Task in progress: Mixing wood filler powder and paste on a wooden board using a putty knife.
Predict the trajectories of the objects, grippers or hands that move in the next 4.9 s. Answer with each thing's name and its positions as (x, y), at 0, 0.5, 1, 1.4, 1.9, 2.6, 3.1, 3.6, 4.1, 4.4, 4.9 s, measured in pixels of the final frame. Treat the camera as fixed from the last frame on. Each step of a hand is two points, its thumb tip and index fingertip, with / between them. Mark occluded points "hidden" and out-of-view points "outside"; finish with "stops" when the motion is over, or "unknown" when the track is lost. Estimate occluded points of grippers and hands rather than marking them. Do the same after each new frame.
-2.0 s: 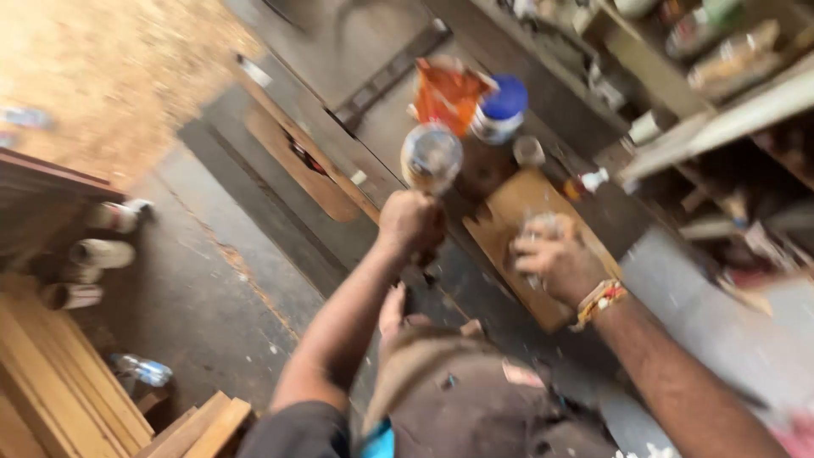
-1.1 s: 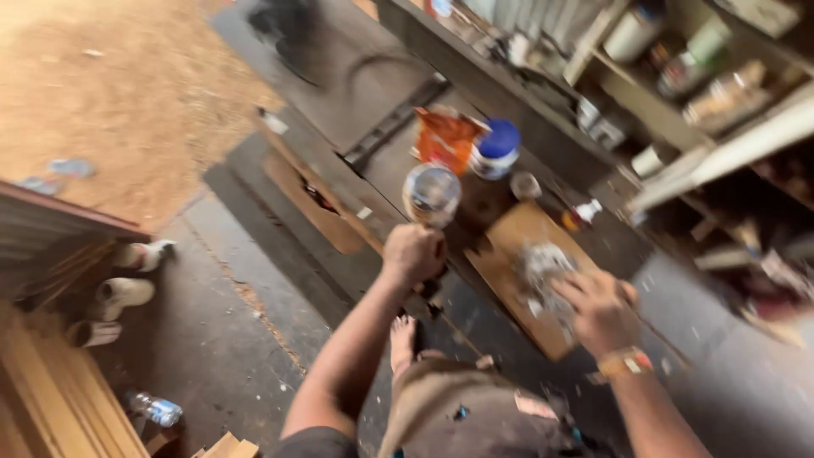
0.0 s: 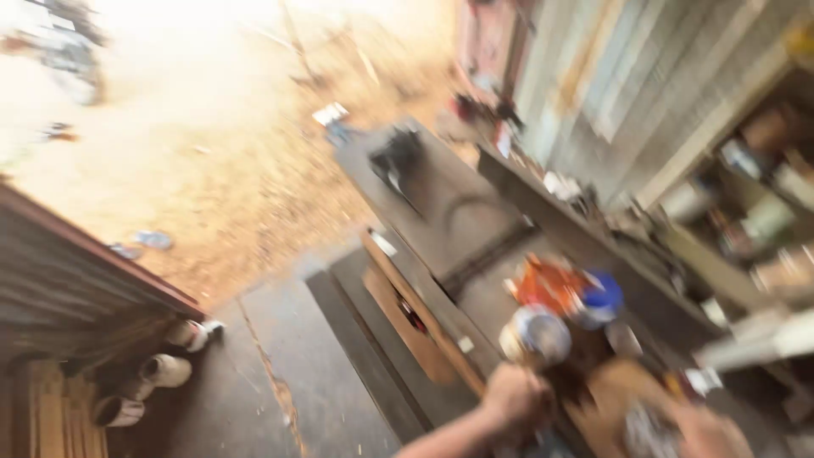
small metal putty knife: hidden hidden (673, 448) (692, 445) (681, 455) outside outside (685, 457) (686, 429) (691, 457) outside
left hand: (536, 401)/(531, 403) (566, 398)/(552, 401) (558, 413)/(552, 412) (574, 402)/(565, 401) (572, 402)/(561, 402) (567, 398)/(557, 399) (565, 396)/(555, 395) (565, 401)/(555, 402) (568, 404)/(556, 406) (567, 401)/(556, 405) (562, 396)/(551, 400)
right hand: (677, 411)/(659, 384) (666, 393)/(672, 381) (692, 449)/outside (721, 451)/(712, 452) outside outside outside outside/(693, 456) (702, 440)/(678, 420) outside outside

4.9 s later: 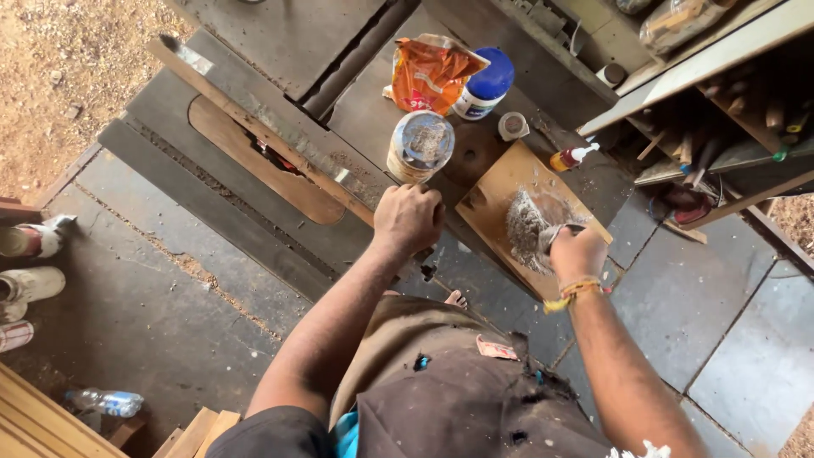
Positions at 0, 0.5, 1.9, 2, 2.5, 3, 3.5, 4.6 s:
small metal putty knife: (555, 235) (554, 223) (567, 220) (559, 231) (544, 230) (557, 232) (523, 199) (560, 226)
right hand: (557, 227)/(559, 227) (559, 245)/(551, 233) (576, 233)/(561, 219) (575, 249)/(558, 235) (557, 217)/(552, 219) (562, 259)/(559, 232) (547, 201)/(521, 202) (567, 249)/(561, 236)

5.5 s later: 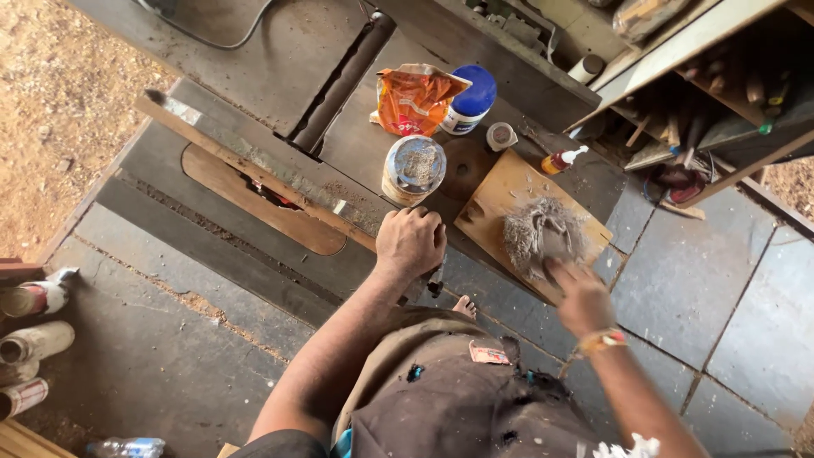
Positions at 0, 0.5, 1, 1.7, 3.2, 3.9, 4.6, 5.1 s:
small metal putty knife: (553, 261) (528, 194) (559, 242) (553, 237) (525, 233) (586, 256) (581, 242) (556, 213)
right hand: (570, 271)/(553, 252) (549, 191)/(528, 183) (567, 259)/(556, 251) (565, 263)/(551, 237) (550, 246)/(535, 256) (601, 261)/(575, 259) (579, 247)/(581, 246) (565, 225)/(564, 219)

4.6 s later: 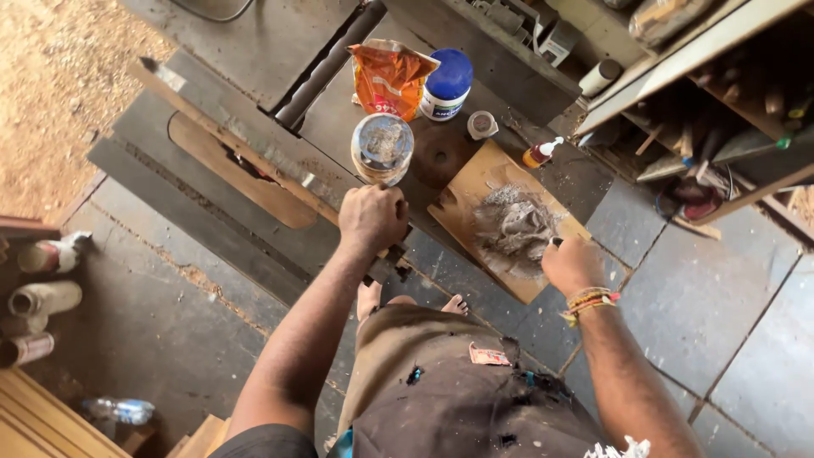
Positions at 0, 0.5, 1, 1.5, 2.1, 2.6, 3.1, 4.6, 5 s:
small metal putty knife: (555, 240) (529, 208) (504, 215) (502, 240) (500, 239) (504, 252) (528, 276) (516, 208) (515, 221)
left hand: (402, 204)/(394, 211) (413, 212)/(407, 211) (451, 238)/(438, 168) (454, 247)/(446, 169) (456, 252)/(451, 173) (462, 249)/(454, 169) (460, 240)/(450, 165) stops
right hand: (551, 246)/(555, 245) (536, 220)/(537, 215) (517, 234)/(504, 226) (511, 242)/(496, 237) (520, 257)/(509, 264) (527, 269)/(507, 280) (537, 262)/(530, 267) (512, 232)/(503, 219) (513, 231)/(507, 225)

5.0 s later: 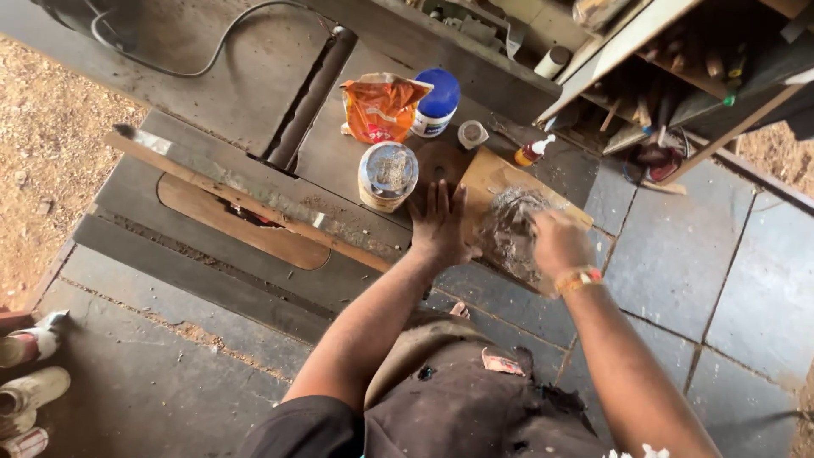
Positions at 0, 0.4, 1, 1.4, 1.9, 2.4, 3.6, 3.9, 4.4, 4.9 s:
small metal putty knife: (530, 223) (544, 218) (522, 225) (511, 202) (539, 258) (519, 230) (541, 227) (540, 201) (548, 237) (512, 242)
right hand: (531, 233)/(523, 227) (545, 234)/(538, 231) (528, 239)/(524, 221) (534, 211)/(517, 203) (556, 260)/(536, 245) (534, 234)/(512, 233) (538, 233)/(544, 237) (542, 208)/(539, 204) (569, 246)/(545, 238) (532, 255)/(507, 257)

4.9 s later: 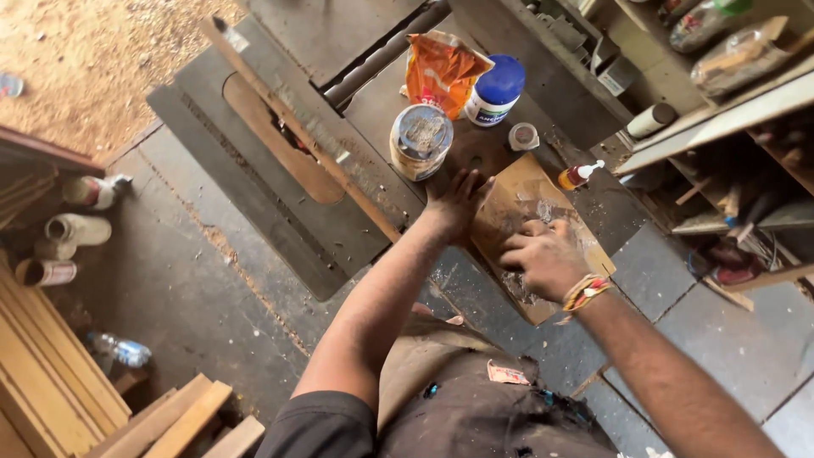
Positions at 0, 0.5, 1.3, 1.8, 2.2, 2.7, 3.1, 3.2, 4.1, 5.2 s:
small metal putty knife: (514, 247) (525, 241) (542, 256) (529, 222) (559, 245) (548, 238) (575, 251) (574, 255) (545, 279) (586, 239)
left hand: (467, 246)/(490, 177) (459, 240)/(493, 179) (476, 246)/(493, 179) (469, 230)/(497, 179) (466, 231)/(493, 176) (474, 251)/(490, 177) (471, 239)/(489, 170) (474, 241)/(489, 169) (475, 214)/(486, 163) (478, 234)/(487, 167)
right hand: (528, 267)/(504, 260) (545, 268)/(521, 275) (549, 285)/(530, 290) (538, 244)/(519, 238) (574, 272)/(545, 260) (554, 261)/(539, 249) (580, 251)/(581, 247) (577, 258)/(582, 256) (553, 269)/(547, 281) (589, 244)/(594, 233)

